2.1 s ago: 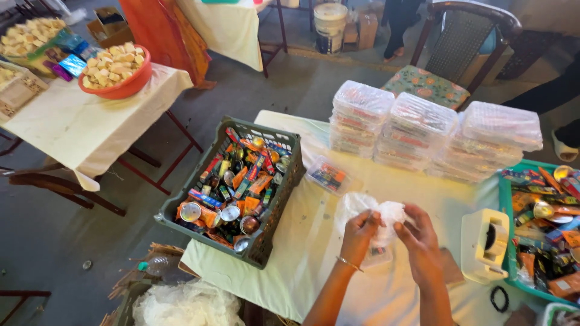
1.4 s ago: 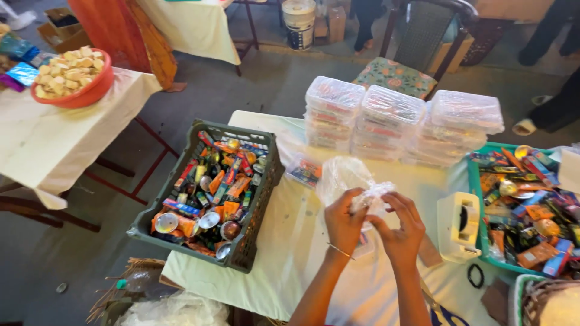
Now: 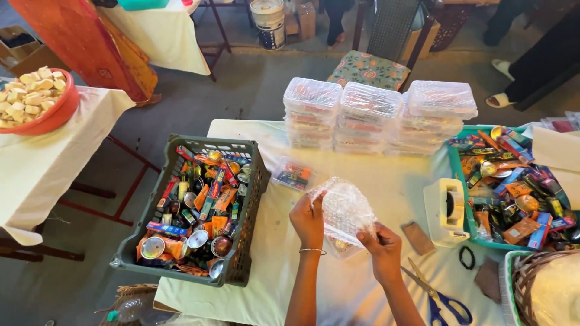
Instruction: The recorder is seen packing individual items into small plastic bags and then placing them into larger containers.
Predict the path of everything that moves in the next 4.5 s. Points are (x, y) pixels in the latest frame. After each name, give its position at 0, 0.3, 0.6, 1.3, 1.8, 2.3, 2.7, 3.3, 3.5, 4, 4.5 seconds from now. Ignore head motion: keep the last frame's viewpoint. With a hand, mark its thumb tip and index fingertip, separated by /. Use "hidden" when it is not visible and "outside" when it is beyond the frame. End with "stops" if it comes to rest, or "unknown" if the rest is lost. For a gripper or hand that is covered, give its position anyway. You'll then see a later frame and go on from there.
small crumpled plastic film: (343, 211) (343, 227) (329, 295) outside hidden hidden hidden hidden hidden hidden hidden
crumpled clear plastic film: hidden hidden hidden hidden hidden (215, 325) outside outside outside (392, 266) (391, 271)
wad of clear plastic film: hidden hidden hidden hidden hidden hidden hidden (325, 251) (337, 243) (352, 248) (348, 264)
left hand: (322, 194)/(314, 207) (303, 205)/(305, 204) (327, 268)/(329, 257) outside outside outside outside (319, 258)/(316, 233) (323, 249)/(326, 226) (361, 265)/(351, 237) (354, 290)/(364, 266)
right hand: (360, 233)/(363, 234) (381, 237)/(380, 228) (336, 284)/(332, 276) outside outside (234, 298)/(228, 295) (317, 296)/(308, 280) outside outside (382, 298)/(382, 273) (382, 294)/(387, 281)

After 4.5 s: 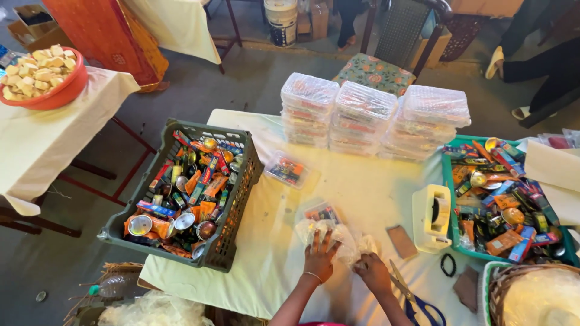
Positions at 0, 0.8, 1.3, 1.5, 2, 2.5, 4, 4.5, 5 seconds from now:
crumpled clear plastic film: (365, 247) (287, 246) (288, 242) (329, 222) (423, 233) (437, 234) hidden hidden hidden
left hand: (328, 261)/(340, 240) (340, 272)/(347, 251) (317, 255)/(309, 239) (336, 250)/(333, 231) (351, 286)/(367, 272) (421, 225)/(411, 199) outside outside outside
right hand: (354, 268)/(360, 257) (281, 276)/(285, 265) (270, 279)/(264, 268) (339, 236)/(342, 229) (448, 237)/(441, 234) (463, 229)/(454, 227) outside/(182, 325) outside (163, 310)/(154, 305)

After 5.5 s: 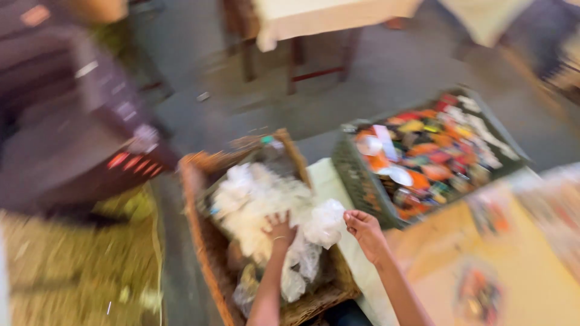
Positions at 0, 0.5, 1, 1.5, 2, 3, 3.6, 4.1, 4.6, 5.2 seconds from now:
clear plastic wrapping sheet: (324, 224) (451, 313) outside outside outside outside outside outside outside outside
left hand: (298, 230)/(288, 211) (432, 325)/(424, 290) outside outside outside outside outside outside outside (543, 293)/(539, 286)
right hand: (346, 216)/(342, 217) outside/(484, 320) outside outside outside outside outside outside outside outside

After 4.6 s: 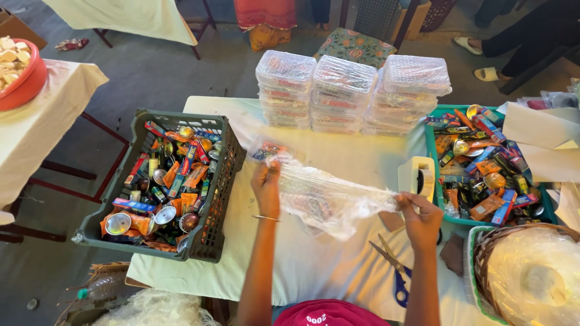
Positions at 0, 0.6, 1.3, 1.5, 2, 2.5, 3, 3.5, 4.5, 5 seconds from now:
clear plastic wrapping sheet: (328, 198) (325, 201) (324, 209) (327, 207) (325, 210) (329, 219) (330, 228) (335, 228) (330, 214) (287, 217)
left hand: (293, 170)/(297, 164) (269, 182)/(269, 180) (300, 228)/(297, 215) (317, 216)/(318, 200) (317, 205)/(308, 187) (314, 206)/(311, 204) (302, 206)/(311, 211) (308, 223)/(312, 227) (325, 226)/(303, 196) (320, 245)/(348, 226)
right hand: (392, 197)/(393, 195) (388, 218)/(391, 206) (338, 239)/(337, 230) (320, 243)/(319, 232) (334, 236)/(334, 243) (348, 231)/(346, 234) (358, 218)/(359, 225) (366, 219)/(368, 228) (363, 219)/(362, 218) (336, 236)/(351, 201)

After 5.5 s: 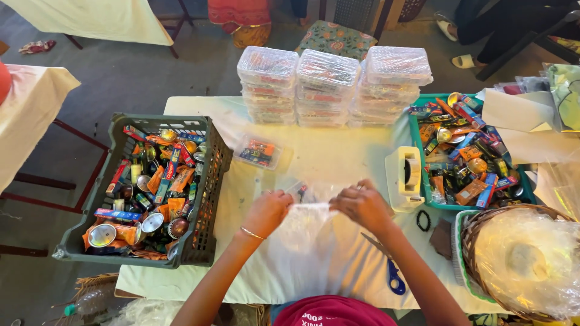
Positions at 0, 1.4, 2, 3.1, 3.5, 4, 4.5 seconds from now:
clear plastic box of small items: (303, 201) (303, 201) (303, 201) (302, 212) (315, 212) (377, 228) (354, 202)
clear plastic wrapping sheet: (308, 220) (301, 206) (303, 200) (292, 208) (281, 212) (312, 195) (303, 188)
left hand: (289, 211)/(292, 202) (282, 206)/(272, 199) (272, 204)/(270, 204) (300, 236)/(285, 220) (304, 238)/(288, 221) (334, 221)/(322, 207) (327, 226)/(325, 203)
right hand: (333, 209)/(332, 205) (314, 221)/(309, 206) (311, 221)/(307, 206) (331, 217)/(334, 213) (335, 228)/(341, 222) (364, 255)/(365, 244) (332, 222)/(334, 211)

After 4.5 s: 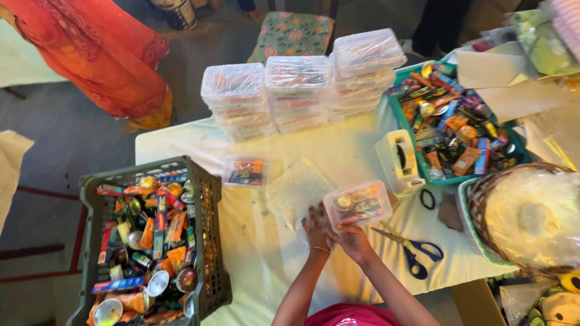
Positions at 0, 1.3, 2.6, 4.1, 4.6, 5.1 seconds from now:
clear plastic box of small items: (358, 206) (367, 235) (304, 209) (304, 217) (306, 222) (307, 222)
clear plastic wrapping sheet: (301, 197) (302, 199) (306, 217) stops
left hand: (334, 228)/(326, 205) (309, 189)/(305, 169) (337, 251)/(335, 233) (283, 227)/(278, 227) (282, 229)/(279, 233) (282, 230)/(279, 233)
right hand: (340, 227)/(338, 214) (359, 261)/(354, 245) (322, 207)/(311, 196) (329, 222)/(316, 209) (310, 248)/(302, 214) (303, 249)/(293, 217)

